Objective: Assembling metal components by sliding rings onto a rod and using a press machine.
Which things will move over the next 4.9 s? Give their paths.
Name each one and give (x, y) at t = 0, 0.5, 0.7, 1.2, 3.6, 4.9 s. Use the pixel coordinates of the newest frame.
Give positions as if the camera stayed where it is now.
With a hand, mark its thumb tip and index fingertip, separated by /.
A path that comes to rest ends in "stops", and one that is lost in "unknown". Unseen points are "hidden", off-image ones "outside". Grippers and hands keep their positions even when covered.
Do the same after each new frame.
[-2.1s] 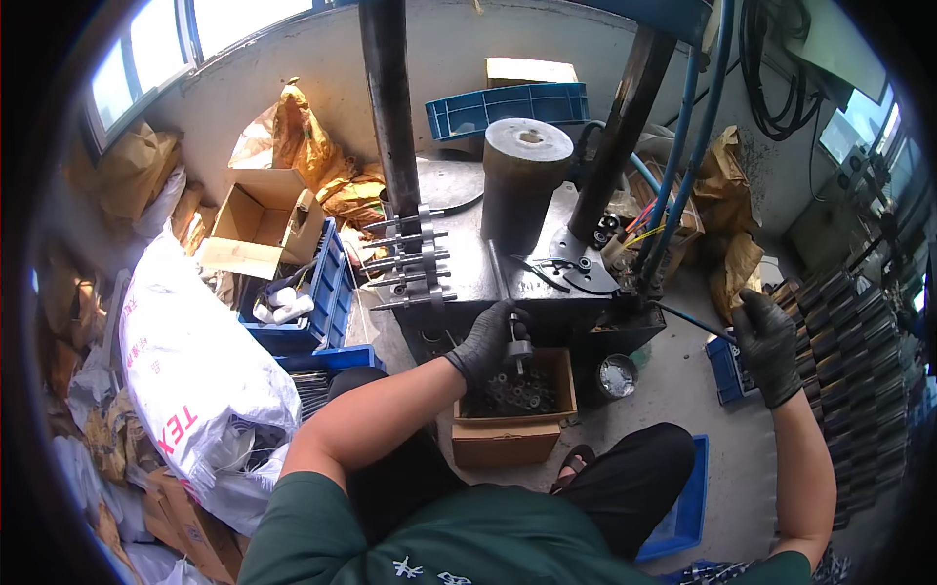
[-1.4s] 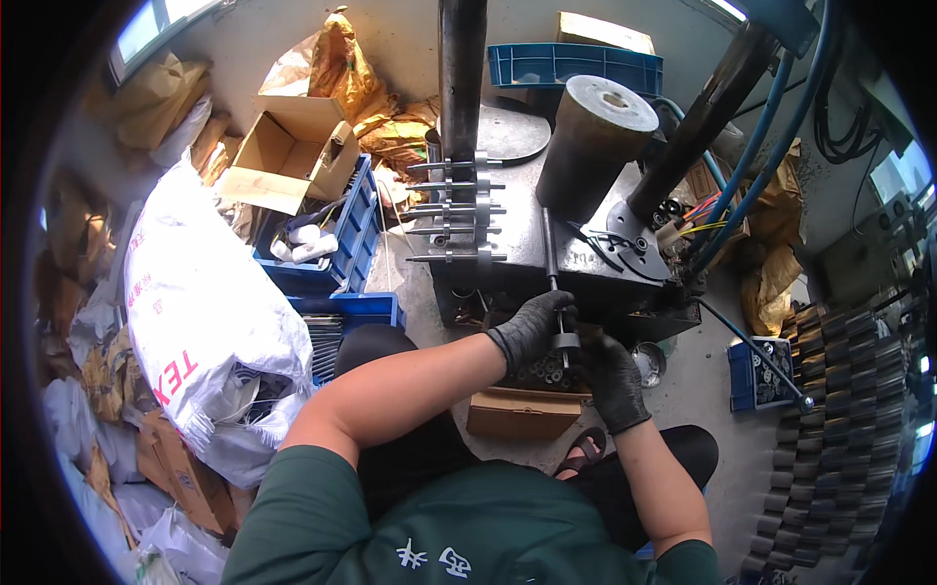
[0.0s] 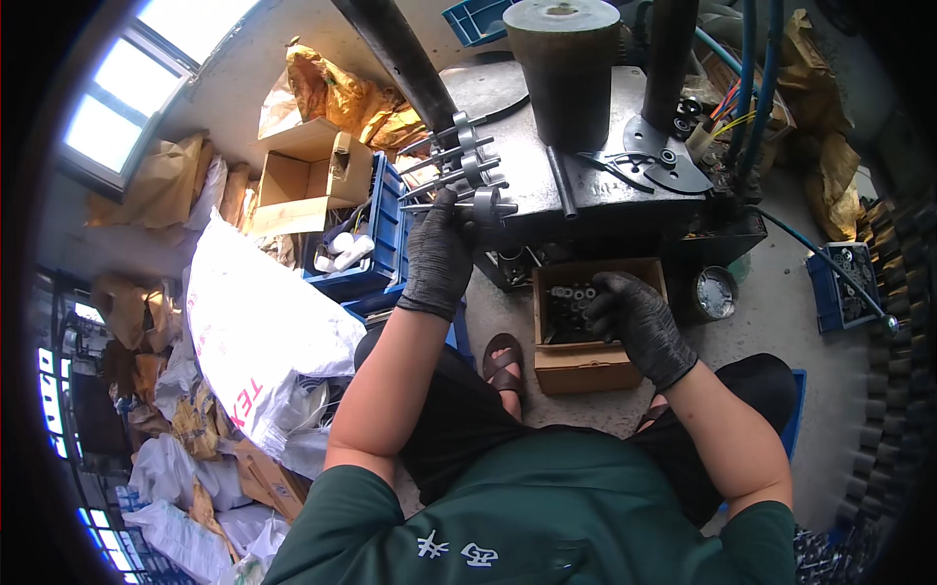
left hand: (457, 192)/(466, 190) (446, 205)/(459, 212) (406, 214)/(420, 219) (426, 332)/(423, 333) (545, 141)/(541, 101) (612, 183)/(606, 162)
right hand: (618, 276)/(598, 282) (629, 262)/(611, 265) (656, 248)/(633, 247) (718, 264)/(710, 259) (669, 337)/(671, 326) (427, 363)/(418, 350)

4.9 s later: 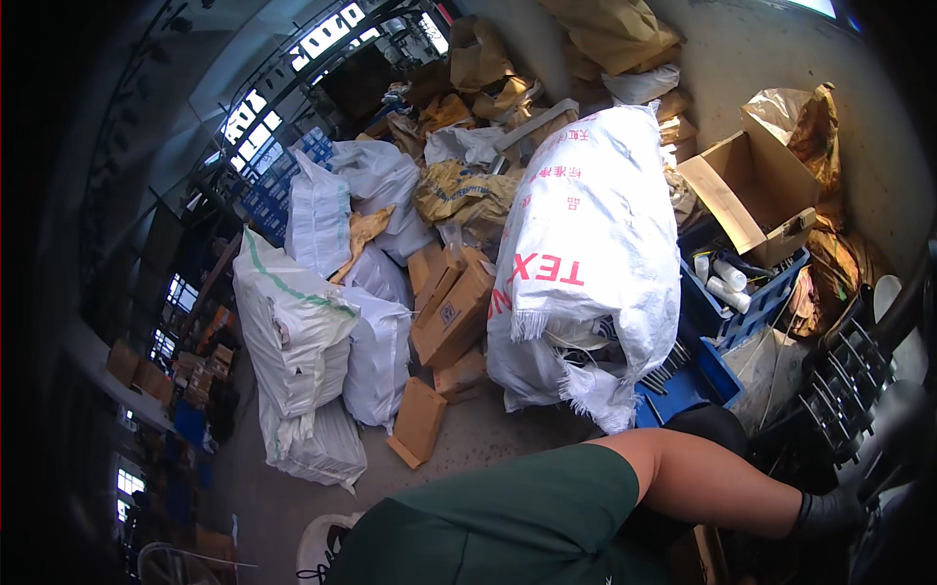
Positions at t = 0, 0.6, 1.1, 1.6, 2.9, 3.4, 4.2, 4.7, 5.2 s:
slim steel shaft: hidden hidden hidden hidden outside (821, 583) (823, 568) hidden (867, 516)
left hand: (861, 520)/(874, 502) (865, 520)/(878, 504) (876, 495)/(887, 481) (865, 529)/(865, 528) outside outside/(808, 583) (808, 579)/(813, 573) (826, 544)/(828, 532) (791, 576)/(798, 559)
right hand: (657, 419)/(664, 402) (671, 482)/(675, 470) (719, 531)/(720, 523) (812, 565)/(820, 554) unknown

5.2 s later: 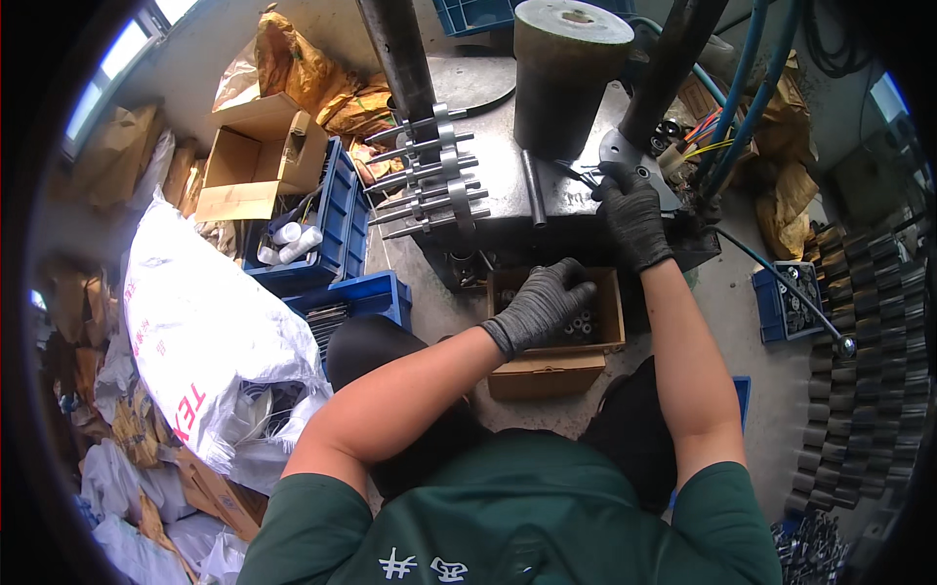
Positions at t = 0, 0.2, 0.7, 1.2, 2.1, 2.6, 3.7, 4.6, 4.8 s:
slim steel shaft: (589, 180) hidden hidden hidden hidden hidden hidden hidden (687, 467)
left hand: (591, 289)/(580, 274) (579, 270)/(572, 263) (540, 322)/(533, 312) (538, 310)/(530, 308) (545, 318)/(542, 309) (532, 312)/(534, 299) (575, 282)/(575, 274) (493, 342)/(500, 332) (491, 336)/(499, 326)
right hand: (598, 180)/(594, 175) (601, 199)/(603, 196) (611, 247)/(602, 230) (610, 305)/(624, 255) (586, 315)/(597, 274) (592, 313)/(606, 280) (577, 310)/(562, 275) (681, 462)/(679, 451) (673, 466)/(670, 459)

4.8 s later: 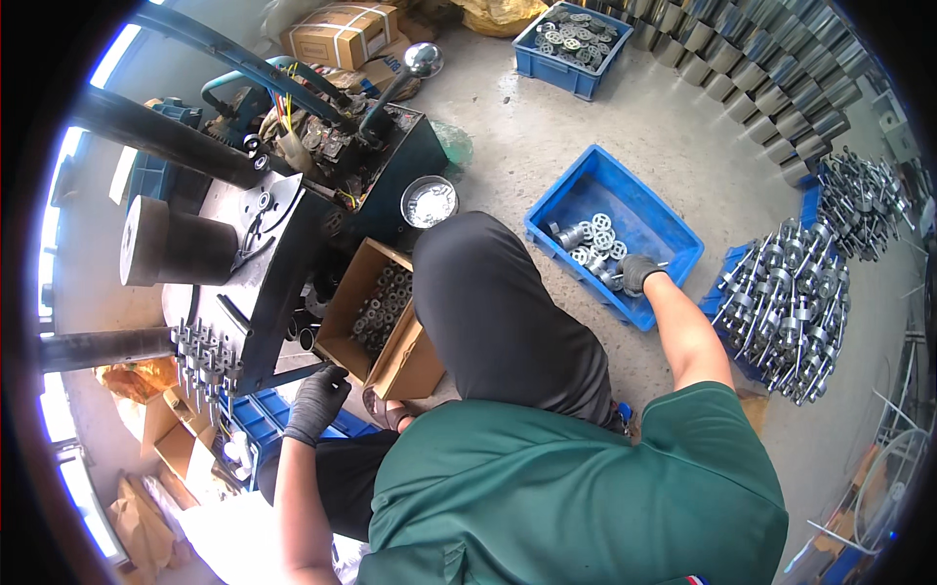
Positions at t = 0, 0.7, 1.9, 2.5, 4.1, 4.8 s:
round slotted metal rotor: hidden hidden (426, 156) (321, 331) (319, 323) (311, 308)
round slotted metal rotor: hidden hidden (412, 199) (273, 349) (280, 328) (270, 329)
round slotted metal rotor: hidden hidden (424, 166) (295, 365) (294, 306) (274, 311)
left hand: (342, 387)/(343, 374) (341, 389)/(338, 374) (346, 312)/(341, 297) (288, 320)/(307, 313) (309, 309)/(314, 302) (340, 327)/(340, 302)
right hand: (629, 283)/(623, 278) (612, 268)/(611, 273) (434, 173)/(446, 150) (313, 340)/(283, 294) (324, 344)/(298, 296) (323, 337)/(295, 297)

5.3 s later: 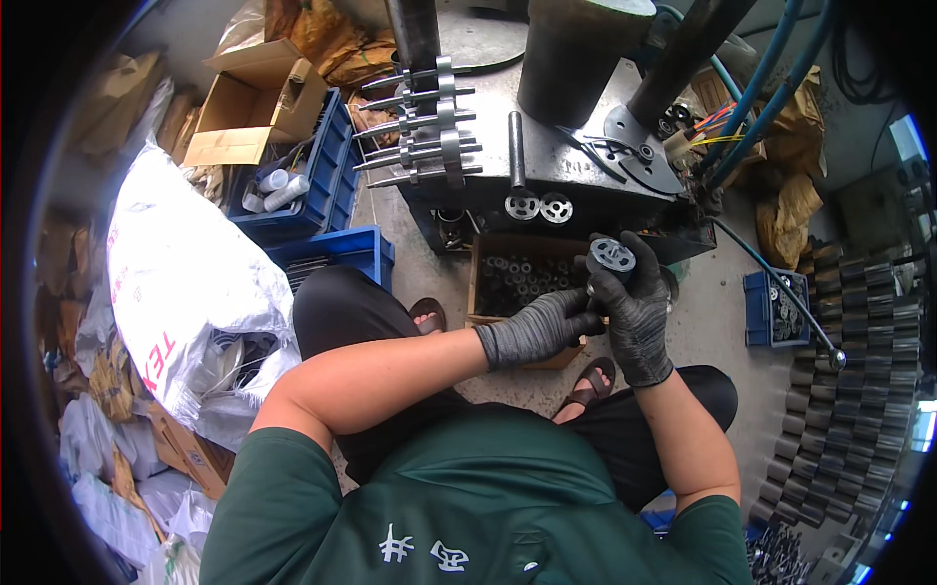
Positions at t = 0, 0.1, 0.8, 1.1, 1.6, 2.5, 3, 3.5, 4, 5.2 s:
dark metal sleeve tube: (515, 151) (515, 151) (515, 151) (515, 151) (522, 140) (533, 144) (532, 145) (537, 47) outside outside
blue press lever with ball knob: (783, 284) (783, 284) (783, 284) (783, 284) (783, 284) (783, 284) (783, 284) (781, 271) (814, 222) (752, 292)
slim steel shaft: (591, 292) (594, 294) (562, 275) (537, 250) (545, 213) (565, 206) (560, 210) (566, 95) outside outside
small metal ring: (591, 290) (596, 289) (561, 264) (535, 237) (539, 189) (555, 185) (553, 187) (560, 59) outside hidden
round slotted metal rotor: (611, 259) (614, 255) (663, 232) (655, 240) (672, 213) outside stops
left hand: (603, 323)/(601, 313) (604, 318)/(606, 310) (580, 306)/(581, 308) (559, 270)/(562, 274) (556, 220)/(566, 222) (578, 208)/(576, 213) (575, 214)/(574, 213) (573, 120)/(567, 65) outside outside
right hand: (594, 279)/(620, 232) (599, 275)/(624, 231) (655, 237)/(674, 212) (681, 230)/(653, 223) (700, 200)/(667, 195) outside (787, 170)/(783, 168) (822, 296)/(826, 280) unknown

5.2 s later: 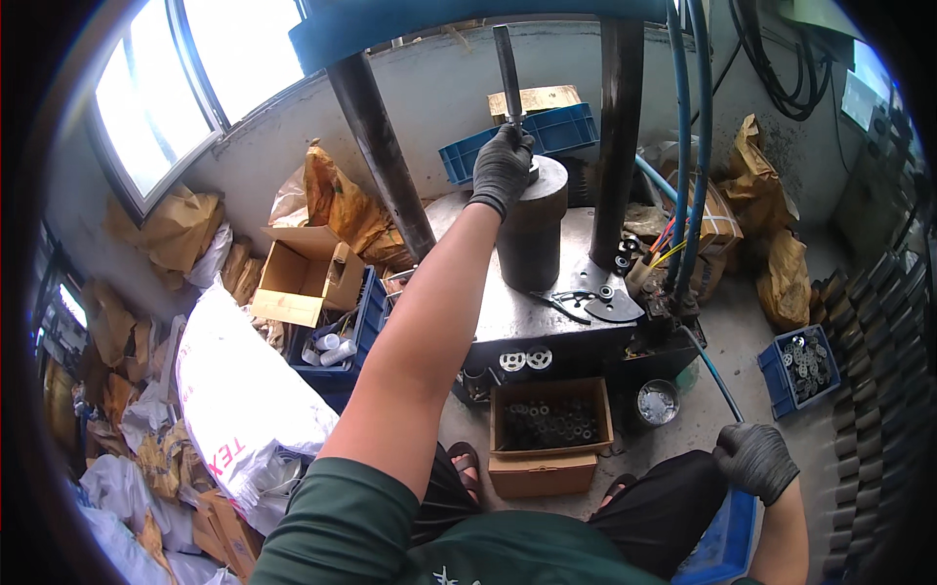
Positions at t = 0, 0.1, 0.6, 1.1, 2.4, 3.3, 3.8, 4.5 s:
dark metal sleeve tube: (507, 67) (510, 68) (514, 71) (512, 85) (512, 92) stops
blue press lever with ball knob: (714, 374) (713, 374) (714, 373) (723, 357) (715, 365) stops
right hand: (720, 452)/(726, 449) (722, 448)/(729, 447) (728, 437)/(739, 441) (765, 378)/(762, 361) (741, 428)/(734, 408) (740, 427)/(735, 412) (740, 431)/(734, 415) (743, 423)/(735, 407)

